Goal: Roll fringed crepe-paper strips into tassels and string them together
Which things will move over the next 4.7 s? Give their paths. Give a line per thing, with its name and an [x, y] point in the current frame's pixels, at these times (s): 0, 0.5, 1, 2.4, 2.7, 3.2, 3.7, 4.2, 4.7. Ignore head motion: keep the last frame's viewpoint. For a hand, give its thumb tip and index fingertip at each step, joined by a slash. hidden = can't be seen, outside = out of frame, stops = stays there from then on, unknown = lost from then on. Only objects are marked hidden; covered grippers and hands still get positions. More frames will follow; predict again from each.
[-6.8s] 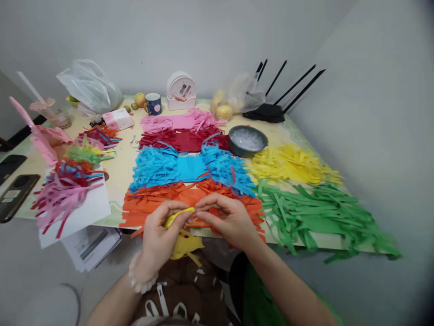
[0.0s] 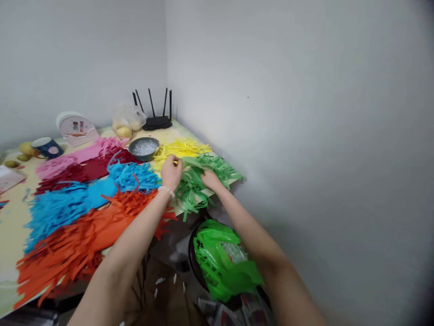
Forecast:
green fringed crepe-paper strip (tassel): [193, 165] [100, 157] [20, 256] [25, 293] [33, 290] [44, 284] [35, 295] [28, 298] [27, 301]
left hand: [179, 161]/[181, 163] [63, 153]/[69, 158] [18, 272]/[27, 263] outside/[19, 304] [14, 305]/[9, 320] [23, 295]/[26, 302] [8, 303]/outside outside outside
right hand: [192, 176]/[192, 170] [207, 175]/[206, 174] [31, 278]/outside [80, 260]/[39, 302] [43, 289]/[34, 249] [57, 272]/[69, 270] [51, 275]/[69, 273] [66, 274]/[61, 290] [80, 272]/[47, 314]

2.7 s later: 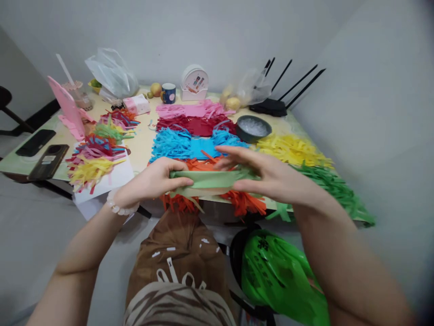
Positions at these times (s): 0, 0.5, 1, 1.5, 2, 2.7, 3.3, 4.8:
green fringed crepe-paper strip (tassel): [209, 181] [205, 182] [206, 185] [208, 185] [204, 186] [201, 186] [203, 187] [206, 189]
left hand: [195, 183]/[183, 190] [194, 181]/[185, 186] [193, 180]/[179, 187] [177, 185]/[187, 190] [172, 183]/[176, 190] [181, 180]/[186, 172] [186, 192]/[183, 200] [187, 189]/[188, 188]
right hand: [226, 186]/[212, 154] [218, 180]/[225, 184] [222, 180]/[227, 186] [234, 186]/[231, 194] [241, 191]/[224, 203] [221, 179]/[220, 178] [230, 185]/[226, 195] [220, 189]/[217, 183]

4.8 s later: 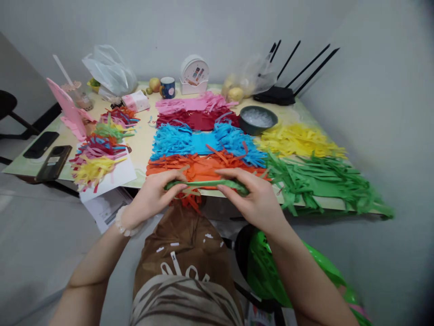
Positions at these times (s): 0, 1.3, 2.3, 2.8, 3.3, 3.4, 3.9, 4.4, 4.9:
green fringed crepe-paper strip (tassel): [205, 185] [206, 198] [222, 170] [217, 176] [212, 182] [208, 182] [194, 198] [193, 208] [190, 208]
left hand: [185, 186]/[187, 185] [200, 199]/[200, 203] [201, 179]/[207, 170] unknown
right hand: [219, 185]/[216, 179] [225, 202]/[210, 205] [210, 180]/[204, 177] [246, 115]/[249, 114] [246, 116]/[242, 118] [233, 134]/[229, 135] [202, 183]/[198, 186] [199, 183]/[199, 192] [196, 184]/[195, 191]

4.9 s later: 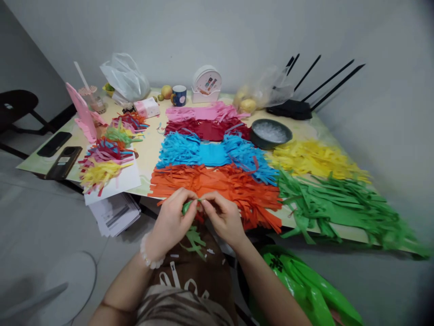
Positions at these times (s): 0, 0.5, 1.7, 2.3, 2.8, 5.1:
green fringed crepe-paper strip (tassel): [193, 226] [193, 217] [195, 225] [187, 227] [41, 192] [96, 183]
left hand: [196, 202]/[198, 206] [197, 201]/[199, 204] [201, 211]/[200, 205] [192, 212]/[190, 210] [86, 176]/[89, 172] [65, 148]/[49, 145]
right hand: [202, 201]/[200, 207] [201, 203]/[201, 208] [203, 205]/[206, 208] [200, 201]/[204, 207] [179, 223]/[174, 219] [136, 203]/[133, 209]

